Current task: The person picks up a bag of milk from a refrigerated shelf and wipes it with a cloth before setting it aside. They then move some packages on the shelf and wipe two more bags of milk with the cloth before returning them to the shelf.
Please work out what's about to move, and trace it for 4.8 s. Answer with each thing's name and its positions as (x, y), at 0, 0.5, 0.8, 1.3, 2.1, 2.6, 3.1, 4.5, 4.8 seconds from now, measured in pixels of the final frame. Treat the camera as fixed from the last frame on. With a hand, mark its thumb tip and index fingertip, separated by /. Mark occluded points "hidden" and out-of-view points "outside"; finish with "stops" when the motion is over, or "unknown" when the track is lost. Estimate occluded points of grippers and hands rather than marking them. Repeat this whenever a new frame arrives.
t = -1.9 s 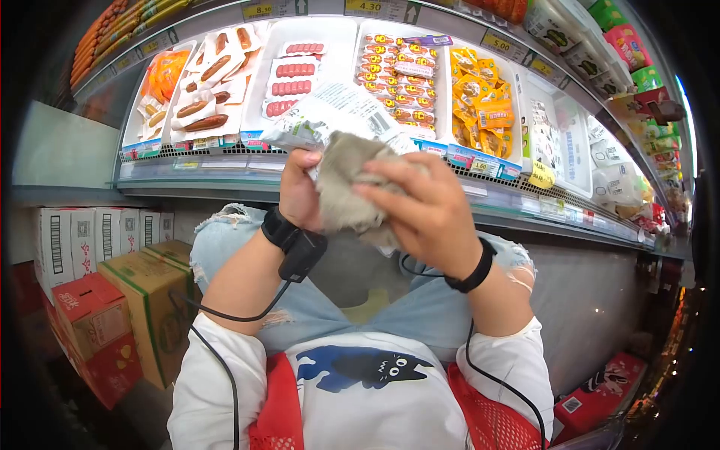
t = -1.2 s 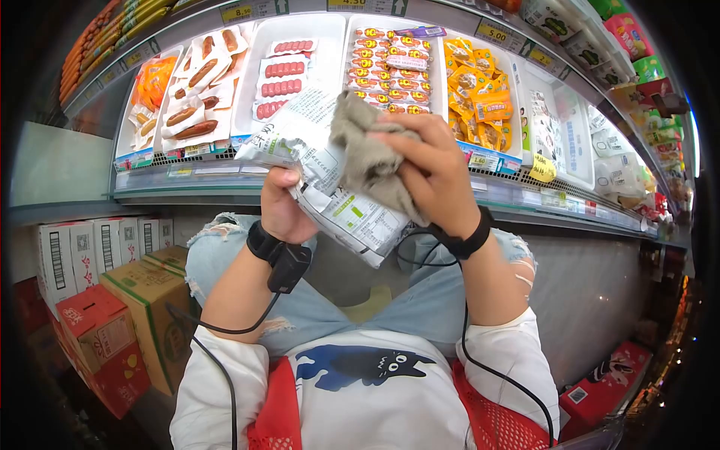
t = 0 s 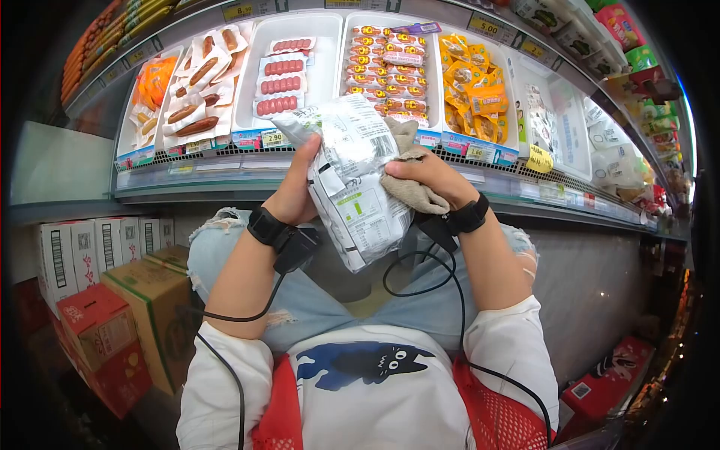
gray-beige cloth: (412, 174) (424, 174) (430, 168) (375, 182) (347, 185) (407, 165) (395, 153) (412, 206) (431, 195)
white bag of milk: (354, 178) (371, 172) (385, 159) (358, 129) (321, 139) (279, 140) (307, 154) (320, 142) (353, 138)
left hand: (315, 129)/(360, 133) (326, 130)/(359, 141) (340, 139)/(358, 139) (336, 139)/(364, 134) (269, 129)/(337, 115) (206, 131)/(261, 99) (233, 134)/(295, 106) (229, 138)/(297, 98) (252, 119)/(320, 96)
right hand: (388, 167)/(374, 159) (400, 166)/(398, 149) (409, 151)/(412, 136) (365, 192)/(367, 167) (359, 214)/(342, 184) (391, 178)/(392, 154) (382, 174)/(382, 148) (390, 159)/(361, 162) (419, 148)/(394, 145)

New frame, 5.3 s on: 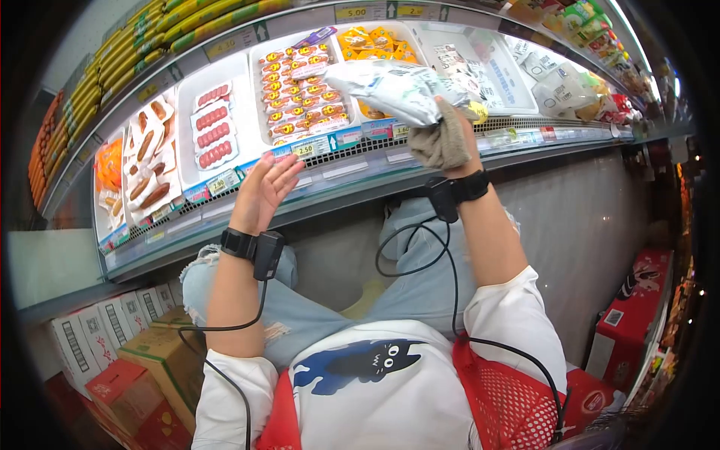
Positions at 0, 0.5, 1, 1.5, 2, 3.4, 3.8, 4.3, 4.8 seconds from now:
gray-beige cloth: (440, 139) (539, 115) (512, 89) (545, 113) (472, 131) (291, 121) (278, 164) (257, 168) (228, 163)
white bag of milk: (394, 90) (526, 82) (487, 70) (494, 80) stops
left hand: (266, 158)/(277, 151) (285, 151)/(292, 143) (294, 146)/(296, 142) (308, 151)/(307, 141) (311, 367)/(311, 430) (197, 135)/(219, 116) (223, 136)/(245, 117) (207, 149)/(217, 139) (186, 165)/(190, 147)
right hand: (444, 98)/(424, 97) (550, 97)/(538, 93) (522, 72)/(514, 74) (550, 93)/(538, 97) (499, 63)/(437, 70) (310, 70)/(267, 87) (271, 122)/(252, 138) (265, 132)/(251, 134) (252, 121)/(228, 141)

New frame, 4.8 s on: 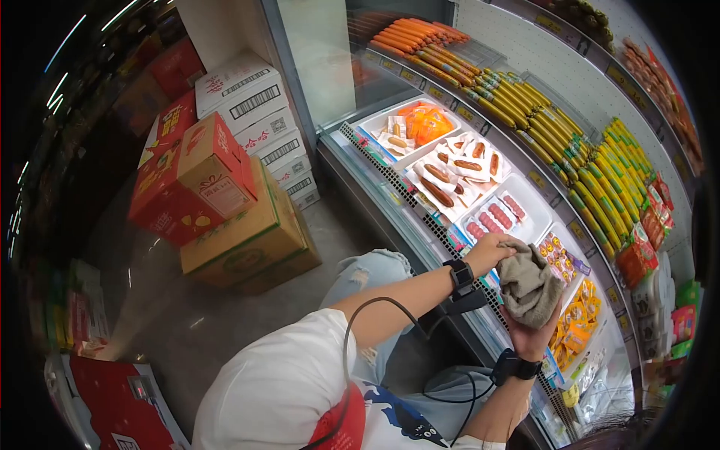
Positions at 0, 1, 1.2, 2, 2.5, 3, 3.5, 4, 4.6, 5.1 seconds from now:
gray-beige cloth: (529, 286) (490, 277) (494, 272) (534, 298) (534, 313) (520, 334) (528, 294) (507, 273) (536, 336) (529, 321)
left hand: (518, 252)/(526, 247) (490, 277)/(491, 265) (494, 270)/(497, 258) (536, 280)/(539, 274) (520, 275)/(531, 282) (528, 319)/(532, 327) (521, 266)/(532, 273) (488, 250)/(506, 251) (532, 287)/(533, 312) (540, 272)/(543, 269)
right hand: (565, 298)/(540, 278) (487, 307)/(499, 287) (504, 299)/(508, 278) (557, 309)/(564, 302) (565, 318)/(567, 311) (557, 327)/(559, 324) (537, 332)/(534, 322) (516, 333)/(532, 313) (566, 337)/(556, 319) (562, 335)/(558, 334)

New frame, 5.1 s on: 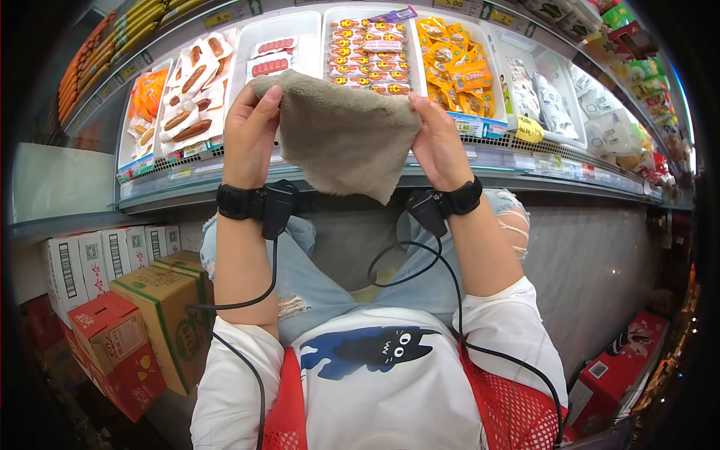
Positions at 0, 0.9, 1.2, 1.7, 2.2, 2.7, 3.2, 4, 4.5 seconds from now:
gray-beige cloth: (343, 135) (377, 150) (376, 130) (281, 128) (238, 114) (244, 95) (251, 107) (238, 122) (256, 112)
purple sausage packet: (394, 16) (394, 16) (394, 16) (394, 16) (394, 16) (386, 19) (357, 39) (381, 42) (404, 14)
left hand: (272, 88)/(283, 77) (314, 126)/(294, 109) (335, 113)/(363, 136) (246, 99)/(280, 92) (203, 90)/(229, 83) (205, 82)/(234, 59) (206, 89)/(235, 69) (197, 100)/(228, 79) (223, 98)/(249, 75)
right hand: (418, 99)/(413, 102) (412, 120)/(387, 118) (401, 140)/(382, 140) (407, 87)/(400, 90) (418, 29)/(433, 16) (397, 14)/(405, 4) (394, 42)/(385, 39) (410, 41)/(412, 36) (420, 13)/(422, 7)

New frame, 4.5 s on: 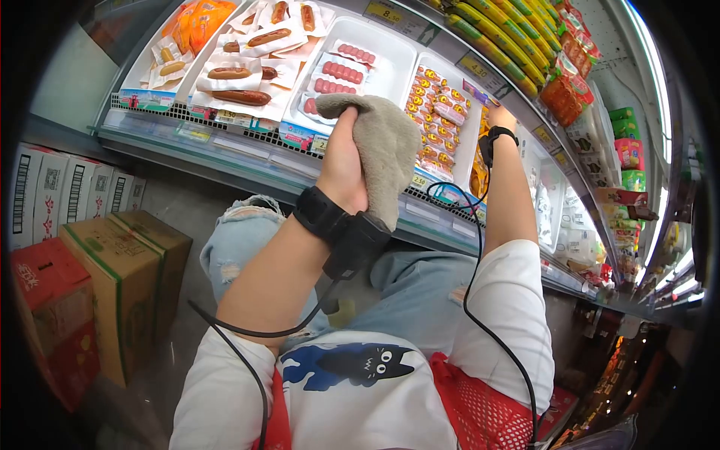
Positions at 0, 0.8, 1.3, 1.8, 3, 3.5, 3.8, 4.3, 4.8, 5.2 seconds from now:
gray-beige cloth: (382, 148) (431, 158) (516, 318) (527, 374) (503, 382) (531, 298) (538, 238) (533, 213) stops
white bag of milk: (543, 215) (543, 215) (543, 215) (543, 215) (543, 215) (543, 215) (543, 215) (543, 215) (543, 210) (556, 203)
left hand: (353, 107)/(394, 106) (403, 117)/(444, 123) (529, 281)/(546, 295) (548, 349)/(553, 350) (504, 372)/(547, 357) (537, 261)/(562, 263) (527, 196)/(551, 208) (522, 179)/(539, 183) (518, 179)/(535, 184) (516, 178)/(532, 184)
right hand: (492, 102)/(496, 98) (508, 184)/(513, 165) (524, 338)/(511, 310) (520, 397)/(525, 367) (531, 372)/(537, 344) (583, 315)/(586, 298) (567, 265)/(566, 259) (546, 238)/(551, 239) (537, 228)/(542, 228) (557, 210)/(553, 216)

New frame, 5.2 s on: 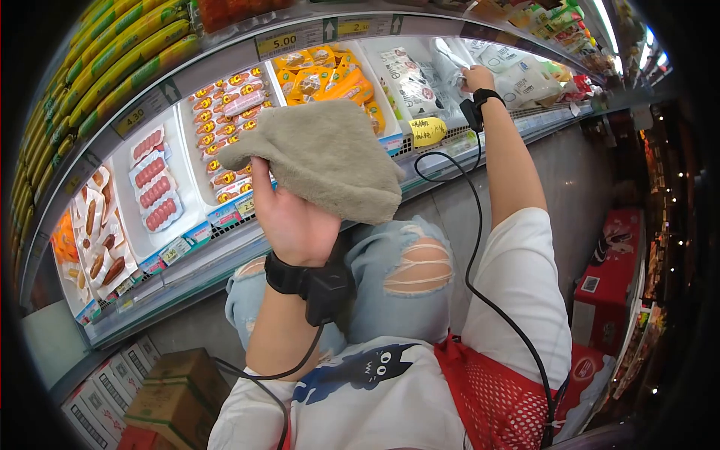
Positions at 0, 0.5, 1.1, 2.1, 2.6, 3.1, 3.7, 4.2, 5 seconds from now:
gray-beige cloth: (323, 157) (320, 162) hidden (323, 157) (326, 159) (328, 161) (352, 208) (207, 256) (200, 221)
white bag of milk: (452, 62) (397, 55) stops
white bag of milk: (412, 85) (412, 85) (412, 85) (412, 85) (425, 90) (446, 88) (552, 198) (302, 278) (292, 229)
right hand: (460, 67)/(462, 78) (406, 48)/(412, 47) (448, 84)/(456, 87) (452, 104)/(460, 108) (450, 97)/(461, 105) (458, 77)/(457, 84) (560, 100)/(542, 100) (349, 279)/(345, 276) (342, 202)/(313, 206)

